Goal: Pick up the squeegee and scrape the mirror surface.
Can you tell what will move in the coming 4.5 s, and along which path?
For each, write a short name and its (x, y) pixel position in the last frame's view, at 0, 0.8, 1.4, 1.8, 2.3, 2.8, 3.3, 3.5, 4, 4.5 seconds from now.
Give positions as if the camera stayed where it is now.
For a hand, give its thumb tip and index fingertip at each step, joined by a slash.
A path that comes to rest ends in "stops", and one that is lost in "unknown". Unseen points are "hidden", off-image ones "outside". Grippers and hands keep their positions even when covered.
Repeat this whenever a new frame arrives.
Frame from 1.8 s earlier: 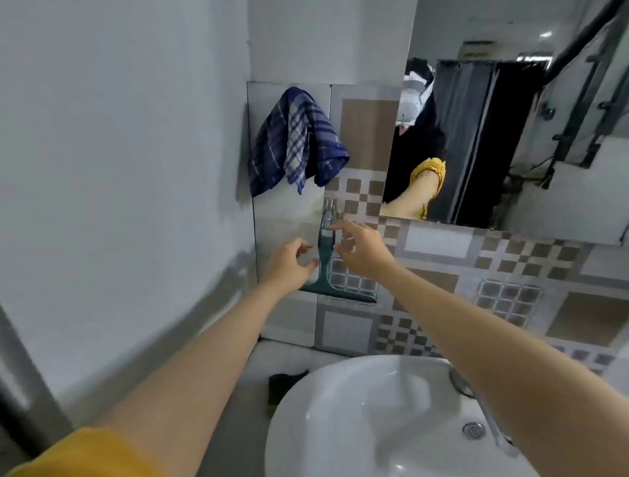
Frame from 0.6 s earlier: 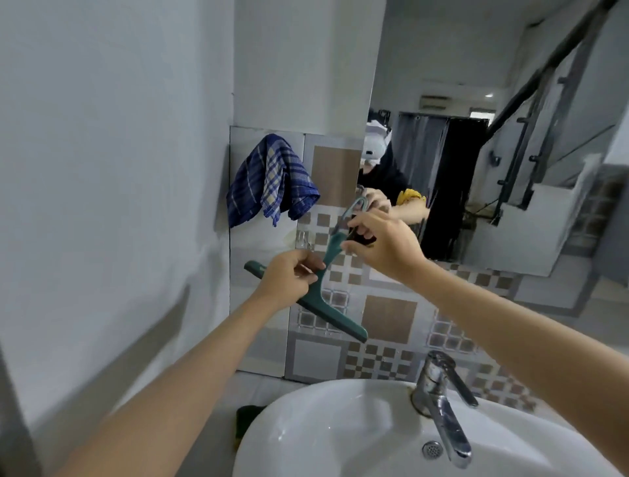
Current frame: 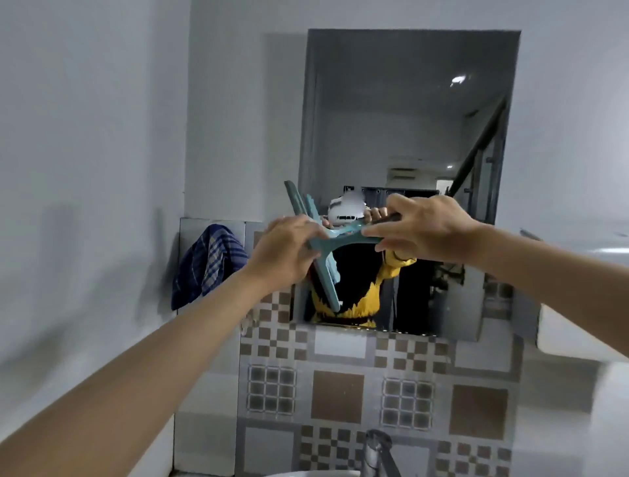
teal squeegee: (334, 239) (331, 77) (345, 74) (398, 77) (444, 83) (502, 76) (494, 102) (474, 114) (377, 132) (328, 148)
left hand: (320, 252)/(326, 239) (304, 231)/(305, 178) (301, 230)/(302, 178) (302, 231)/(303, 178) (298, 232)/(301, 179) (296, 233)/(301, 181) (296, 231)/(305, 180) (299, 232)/(297, 186) (299, 231)/(303, 181) (303, 243)/(299, 200)
right hand: (379, 250)/(365, 232) (350, 73)/(350, 53) (369, 73)/(368, 55) (427, 81)/(426, 62) (475, 91)/(475, 71) (533, 86)/(542, 75) (502, 126)/(506, 126) (466, 133)/(470, 132) (364, 143)/(374, 143) (325, 173)/(333, 169)

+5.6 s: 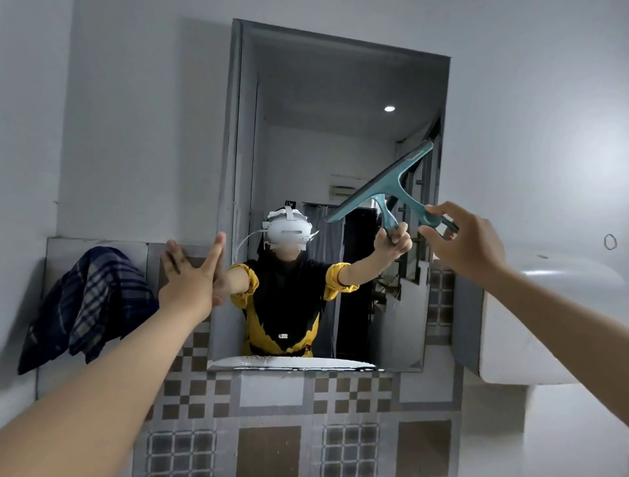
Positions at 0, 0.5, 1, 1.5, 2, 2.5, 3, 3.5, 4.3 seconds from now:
teal squeegee: (399, 193) (410, 220) (368, 227) (243, 224) (264, 238) (309, 245) (384, 264) (404, 284) (336, 307)
right hand: (421, 226)/(425, 210) (411, 259)/(422, 251) (350, 240)/(359, 245) (217, 244)/(236, 249) (270, 279)/(283, 264) (331, 279)/(335, 260) (411, 307)/(414, 286) (422, 332)/(431, 313) (314, 314)/(324, 321)

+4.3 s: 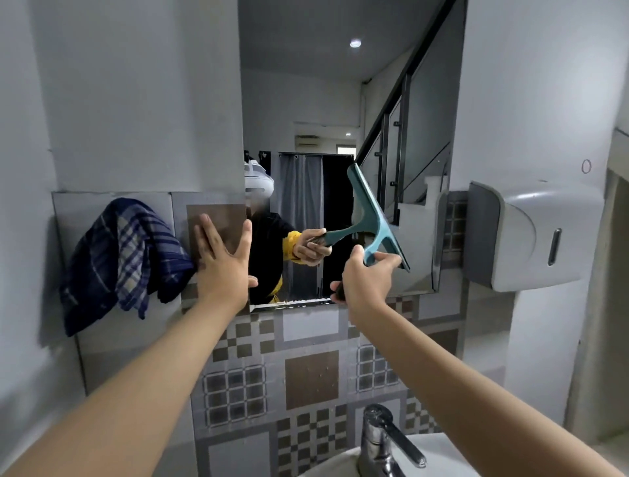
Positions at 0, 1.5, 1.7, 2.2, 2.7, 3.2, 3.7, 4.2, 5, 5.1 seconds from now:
teal squeegee: (379, 238) (363, 246) (394, 249) (431, 271) (422, 288) (390, 297) (318, 299) (291, 318) (304, 351) (302, 351)
left hand: (260, 275)/(243, 214) (252, 306)/(241, 253) (248, 305)/(237, 253) (244, 307)/(236, 256) (247, 306)/(242, 255) (247, 304)/(243, 255) (249, 304)/(243, 253) (205, 335)/(213, 292) (221, 333)/(220, 285) (240, 326)/(236, 288)
right hand: (359, 247)/(368, 252) (389, 289)/(391, 267) (420, 292)/(421, 270) (445, 316)/(450, 300) (415, 319)/(423, 317) (380, 310)/(386, 317) (297, 318)/(307, 321) (274, 356)/(286, 355) (298, 386)/(311, 382) (302, 388)/(314, 377)

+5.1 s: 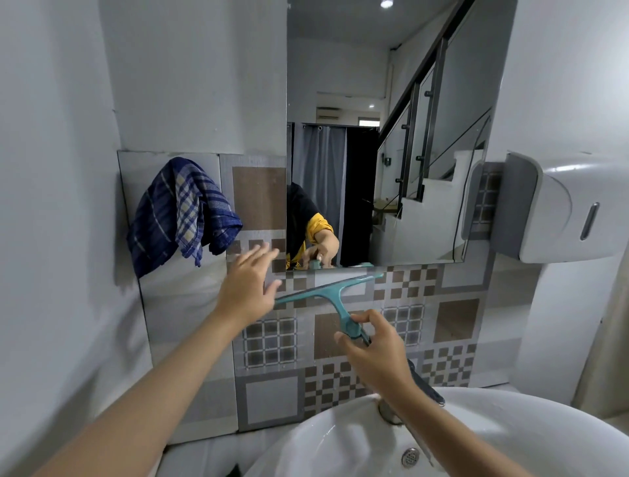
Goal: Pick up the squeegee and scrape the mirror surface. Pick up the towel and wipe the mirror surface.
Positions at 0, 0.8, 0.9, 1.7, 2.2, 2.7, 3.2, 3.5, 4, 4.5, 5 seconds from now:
teal squeegee: (338, 302) (270, 334) (264, 338) (233, 359) (240, 344) stops
blue plaid towel: (183, 212) (183, 212) (183, 212) (183, 212) (183, 212) (182, 214) (212, 179) (288, 191) (408, 211) (447, 268) (463, 261)
left hand: (280, 279)/(277, 246) (292, 326)/(297, 312) (279, 326)/(288, 304) (234, 341)/(232, 318) (216, 288)/(204, 280) (207, 229)/(184, 213) (173, 186)/(192, 168) (231, 178)/(272, 168) (375, 175)/(395, 175) (451, 235)/(435, 194) (524, 210)/(517, 176)
right hand: (337, 333)/(348, 325) (340, 284)/(343, 245) (319, 278)/(327, 245) (237, 297)/(238, 270) (237, 226)/(236, 214) (171, 170)/(183, 154) (187, 139)/(175, 102) (268, 142)/(259, 99) (417, 165)/(417, 127) (489, 238)/(468, 216) (518, 251)/(505, 233)

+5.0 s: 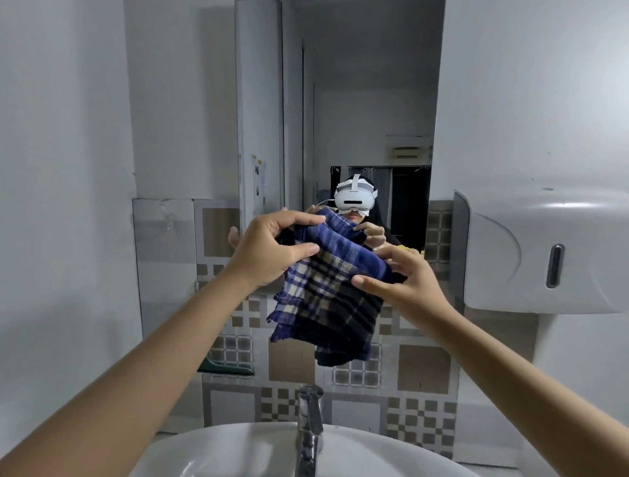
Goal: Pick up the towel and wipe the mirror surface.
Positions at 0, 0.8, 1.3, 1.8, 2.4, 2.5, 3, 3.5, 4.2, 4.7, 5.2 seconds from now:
blue plaid towel: (329, 290) (362, 242) (406, 57) (424, 31) (319, 33) (296, 34) (264, 71) (386, 89) (375, 134) (288, 120) (282, 140)
left hand: (328, 243)/(329, 215) (327, 195)/(335, 186) (289, 166)/(265, 118) (261, 192)/(241, 119) (262, 189)/(240, 121) (261, 188)/(241, 121) (257, 190)/(236, 135) (254, 209)/(237, 146) (254, 211)/(238, 147) (250, 230)/(238, 175) (247, 232)/(235, 184)
right hand: (353, 282)/(361, 266) (387, 219)/(386, 186) (402, 48)/outside (393, 21)/outside (281, 18)/outside (257, 21)/outside (234, 78)/(228, 55) (357, 90)/(357, 62) (346, 115)/(366, 92) (254, 114)/(263, 86) (253, 156)/(248, 132)

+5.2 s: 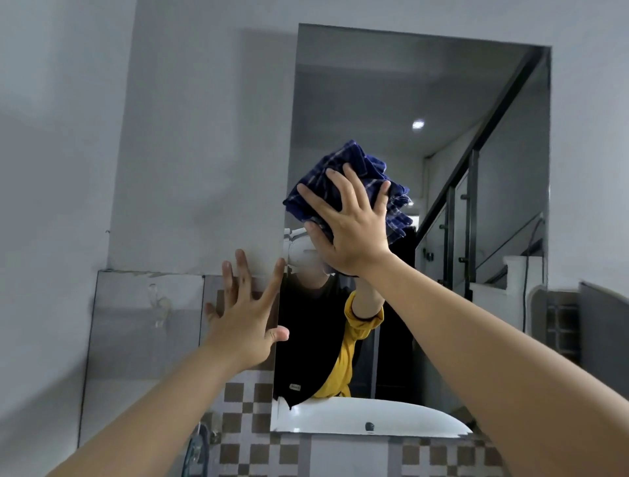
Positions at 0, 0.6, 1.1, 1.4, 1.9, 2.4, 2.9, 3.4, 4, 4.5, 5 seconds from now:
blue plaid towel: (349, 200) (490, 232) (490, 274) (415, 271) (336, 272) (426, 289) (518, 316) (433, 330) (331, 307) (408, 332) (519, 353)
left hand: (289, 330)/(280, 258) (273, 329)/(281, 259) (289, 357)/(284, 291) (291, 397)/(280, 310) (284, 396)/(273, 315) (281, 398)/(272, 316) (282, 398)/(272, 314) (287, 392)/(277, 315) (275, 418)/(269, 350) (272, 425)/(268, 353) (282, 426)/(270, 352)
right hand: (309, 219)/(304, 185) (448, 234)/(450, 200) (452, 252)/(478, 224) (367, 258)/(389, 225) (299, 293)/(290, 261) (391, 322)/(377, 289) (475, 305)/(483, 275) (388, 313)/(413, 286) (291, 321)/(289, 292) (369, 344)/(367, 315) (480, 351)/(482, 320)

